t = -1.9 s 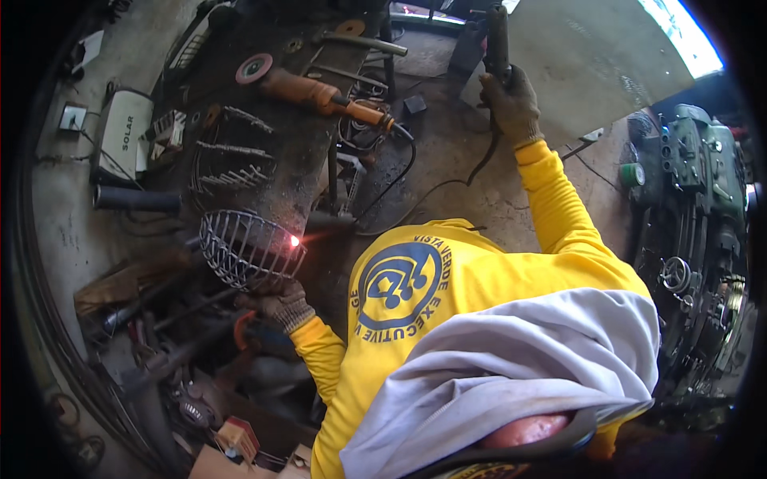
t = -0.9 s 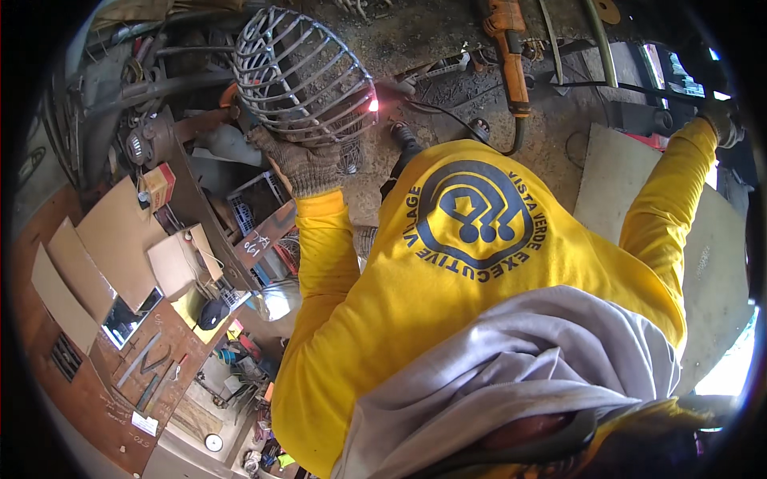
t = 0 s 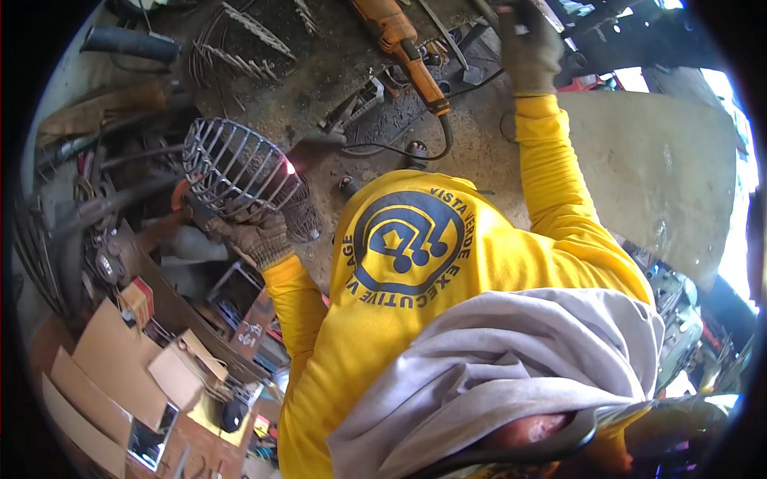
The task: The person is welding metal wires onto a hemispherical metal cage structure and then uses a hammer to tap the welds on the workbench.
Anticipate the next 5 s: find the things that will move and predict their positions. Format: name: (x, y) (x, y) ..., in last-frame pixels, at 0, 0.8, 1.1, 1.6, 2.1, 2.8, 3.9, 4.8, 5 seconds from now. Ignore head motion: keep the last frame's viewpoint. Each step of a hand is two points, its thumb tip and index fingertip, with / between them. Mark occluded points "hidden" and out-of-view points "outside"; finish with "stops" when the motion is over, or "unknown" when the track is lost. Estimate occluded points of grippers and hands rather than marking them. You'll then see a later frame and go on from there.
hemispherical wire cage: (238, 170) (261, 133) (249, 144) (253, 170) (302, 140) (314, 137) (321, 137) (307, 133) (309, 133)
metal chipping hammer: (431, 14) (488, 9) (397, 48) (368, 113) (372, 117) (374, 116) (388, 110) (407, 136) (384, 142)
left hand: (207, 223)/(225, 200) (233, 167)/(248, 163) (220, 173)/(232, 165) (215, 201)/(230, 180) (259, 162)/(281, 143) (269, 162)/(293, 143) (270, 166)/(293, 144) (257, 151)/(273, 138) (249, 157)/(271, 139)
right hand: (510, 10)/outside (506, 23)/(517, 13) (423, 71)/(421, 60) (389, 149)/(389, 144) (391, 159)/(394, 144) (392, 157)/(395, 128) (405, 151)/(413, 130) (409, 180)/(415, 159) (400, 177)/(404, 155)

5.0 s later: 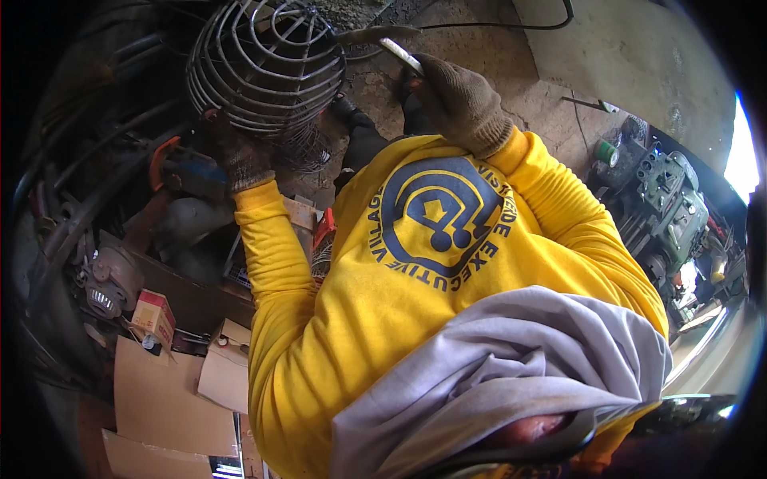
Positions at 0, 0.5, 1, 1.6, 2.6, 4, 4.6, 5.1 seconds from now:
metal chipping hammer: (388, 43) (374, 51) (485, 11) (423, 32) (409, 34) (395, 11) (458, 13) (425, 11)
left hand: (202, 128)/(220, 94) (209, 118)/(227, 91) (200, 129)/(223, 91) (216, 114)/(220, 94) (249, 119)/(221, 102) (224, 121)/(227, 100) (207, 132)/(240, 86) (222, 129)/(236, 92)
right hand: (418, 85)/(415, 55) (407, 91)/(404, 58) (479, 60)/(471, 41) (440, 82)/(438, 62) (425, 82)/(432, 43) (424, 69)/(428, 36) (457, 65)/(456, 46) (432, 65)/(439, 31)

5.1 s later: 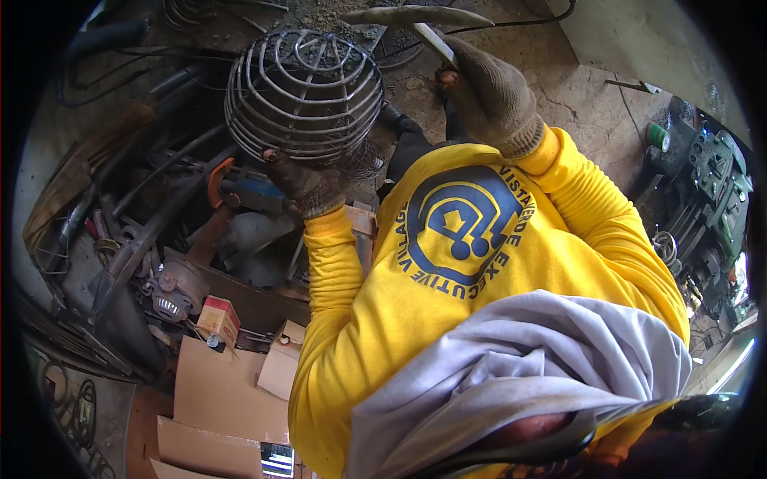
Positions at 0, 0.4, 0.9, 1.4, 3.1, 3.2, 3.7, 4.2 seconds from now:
metal chipping hammer: (422, 26) (412, 32) (377, 30) (390, 72) (453, 7) (451, 9) (435, 27) (420, 54)
left hand: (265, 155)/(275, 118) (271, 151)/(281, 122) (273, 147)/(283, 118) (277, 150)/(283, 122) (244, 178)/(263, 124) (244, 175)/(263, 125) (253, 153)/(275, 108) unknown
right hand: (441, 78)/(440, 44) (429, 73)/(424, 33) (421, 69)/(412, 29) (426, 87)/(414, 47) (463, 58)/(465, 46) (462, 60)/(462, 47) (457, 75)/(452, 60) (437, 96)/(425, 69)

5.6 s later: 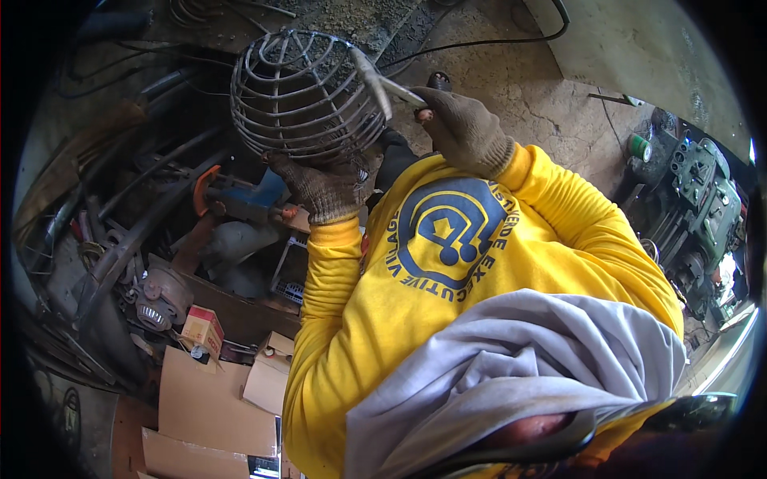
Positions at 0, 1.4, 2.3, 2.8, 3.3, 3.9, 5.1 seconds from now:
hemispherical wire cage: (308, 96) (311, 94) (311, 96) (309, 98) (315, 96) (300, 108) (292, 92)
metal chipping hammer: (379, 83) (436, 44) (421, 50) (382, 64) (411, 63) (462, 16) (427, 31)
left hand: (266, 145)/(295, 104) (268, 150)/(287, 114) (270, 148)/(293, 111) (269, 159)/(293, 124) (278, 159)/(299, 123) (251, 169)/(281, 118) (243, 156)/(267, 112)
right hand: (423, 121)/(412, 93) (445, 93)/(422, 97) (437, 94)/(422, 101) (417, 102)/(409, 107) (428, 97)/(418, 98) (465, 58)/(446, 60) (444, 77)/(435, 77)

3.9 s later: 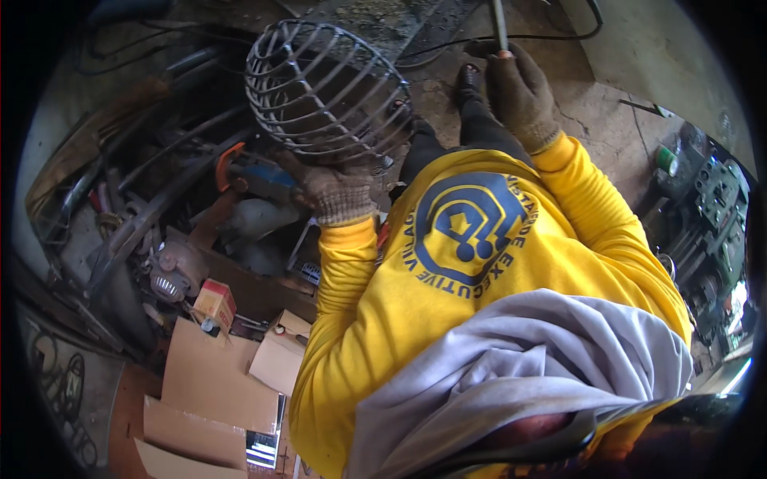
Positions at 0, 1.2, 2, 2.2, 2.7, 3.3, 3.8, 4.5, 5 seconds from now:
hemispherical wire cage: (326, 91) (319, 74) (331, 68) (332, 70) (333, 70) (335, 73) stops
metal chipping hammer: (496, 10) (459, 22) (445, 39) (468, 17) (437, 33) (436, 36) (462, 41) (433, 42) (430, 45)
left hand: (273, 149)/(306, 100) (266, 136)/(292, 93) (293, 132)/(309, 96) stops
right hand: (498, 53)/(478, 53) (475, 70)/(466, 69) (460, 79)/(449, 74) (473, 70)/(458, 69) (466, 81)/(454, 84) (465, 85)/(450, 89) (467, 91)/(451, 99) (465, 88)/(440, 92) (462, 90)/(449, 93)

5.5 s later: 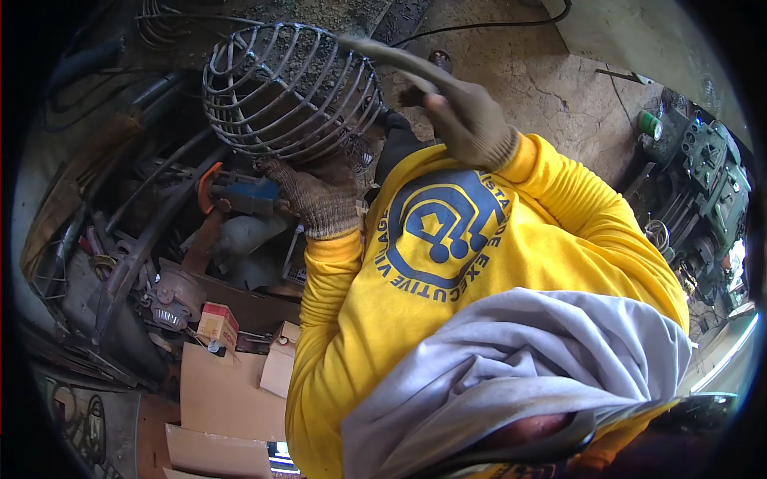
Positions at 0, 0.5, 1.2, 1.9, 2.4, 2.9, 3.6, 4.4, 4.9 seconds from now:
hemispherical wire cage: (291, 92) (293, 92) (295, 90) (291, 91) (291, 90) (293, 82) (291, 82) stops
metal chipping hammer: (405, 65) (425, 51) (438, 64) (391, 55) (390, 56) (450, 67) (441, 60) (457, 62) (423, 59)
left hand: (259, 158)/(281, 120) (260, 159)/(283, 117) (264, 160)/(294, 117) (262, 155)/(285, 115) (264, 154)/(284, 115) (266, 156)/(296, 105) stops
right hand: (434, 98)/(413, 88) (428, 88)/(418, 86) (436, 100)/(424, 88) (428, 94)/(423, 91) (423, 91)/(420, 87) (443, 97)/(434, 84) (440, 90)/(432, 77) (448, 93)/(438, 87) (433, 92)/(430, 86)

